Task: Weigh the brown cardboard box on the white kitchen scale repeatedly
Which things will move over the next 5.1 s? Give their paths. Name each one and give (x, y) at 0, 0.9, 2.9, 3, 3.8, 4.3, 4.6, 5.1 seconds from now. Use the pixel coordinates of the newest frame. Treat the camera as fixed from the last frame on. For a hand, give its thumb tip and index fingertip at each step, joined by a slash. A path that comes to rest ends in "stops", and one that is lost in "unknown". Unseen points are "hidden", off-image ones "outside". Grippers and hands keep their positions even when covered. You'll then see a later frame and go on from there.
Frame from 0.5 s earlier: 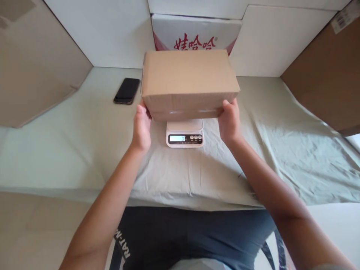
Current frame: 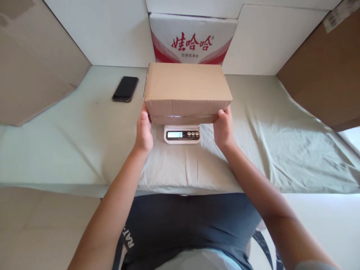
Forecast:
left hand: (140, 112)/(157, 97) (141, 113)/(159, 98) (135, 112)/(149, 95) (134, 112)/(148, 94) (133, 110)/(147, 94) (131, 110)/(142, 93) stops
right hand: (217, 111)/(214, 94) (215, 112)/(214, 95) (221, 109)/(216, 98) (222, 109)/(216, 97) (221, 109)/(215, 99) (224, 109)/(215, 95) stops

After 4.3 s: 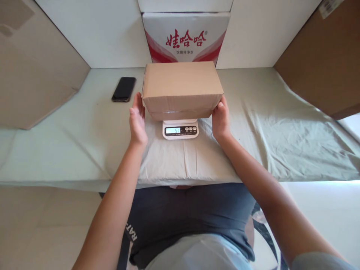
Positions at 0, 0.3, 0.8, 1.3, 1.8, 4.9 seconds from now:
brown cardboard box: (182, 91) (182, 91) (182, 91) (182, 91) (182, 91) (177, 74)
left hand: (129, 108)/(139, 92) (127, 109)/(139, 92) (128, 109)/(138, 92) (129, 109)/(143, 92) (132, 112)/(146, 91) (143, 78)/(157, 78)
right hand: (218, 103)/(210, 89) (218, 103)/(210, 92) (218, 103)/(210, 95) (217, 103)/(209, 94) (217, 100)/(206, 92) (204, 74)/(197, 75)

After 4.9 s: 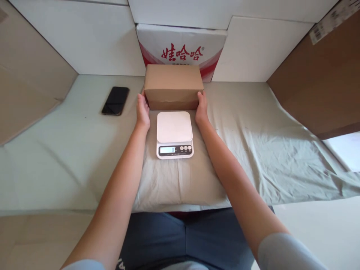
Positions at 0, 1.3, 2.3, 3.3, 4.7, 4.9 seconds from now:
brown cardboard box: (173, 87) (175, 73) (175, 113) stops
left hand: (137, 93)/(151, 90) (122, 80)/(148, 80) (131, 135)/(149, 122) (131, 136)/(147, 120) (122, 124)/(141, 110) (122, 124)/(141, 111)
right hand: (200, 90)/(194, 88) (218, 79)/(206, 67) (208, 125)/(204, 110) (207, 126)/(204, 110) (222, 120)/(211, 107) (222, 120)/(211, 107)

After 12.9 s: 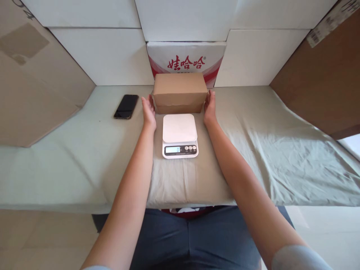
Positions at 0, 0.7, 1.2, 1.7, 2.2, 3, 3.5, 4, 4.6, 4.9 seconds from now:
brown cardboard box: (179, 93) (179, 93) (180, 93) (180, 87) (181, 107) (181, 112) stops
left hand: (138, 97)/(151, 92) (141, 98)/(152, 92) (146, 95)/(158, 94) (149, 93)/(159, 93) (137, 133)/(151, 114) (144, 140)/(152, 121) (145, 139)/(152, 120) (145, 138)/(149, 119) (134, 131)/(139, 113) (124, 127)/(132, 111)
right hand: (214, 91)/(207, 87) (213, 93)/(205, 88) (211, 91)/(199, 89) unknown

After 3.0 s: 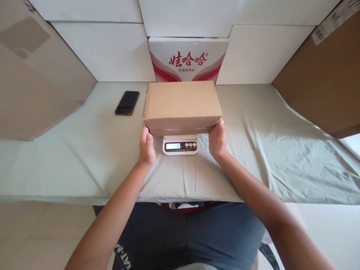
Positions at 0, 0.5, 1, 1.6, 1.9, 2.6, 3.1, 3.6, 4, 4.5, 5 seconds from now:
left hand: (145, 135)/(153, 117) (146, 134)/(153, 116) (145, 134)/(150, 115) (135, 126)/(140, 109) (125, 122)/(133, 107) (123, 118)/(137, 106) (121, 118)/(139, 105) (121, 118)/(138, 105) (121, 119)/(139, 106) (124, 118)/(137, 105) (129, 119)/(140, 105)
right hand: (222, 118)/(206, 110) (221, 118)/(207, 111) (226, 118)/(214, 105) (231, 116)/(222, 104) (237, 113)/(226, 103) (231, 112)/(219, 106) (228, 113)/(215, 107) (227, 112)/(214, 108) (227, 112)/(214, 108) (227, 112)/(213, 108) (229, 115)/(219, 104)

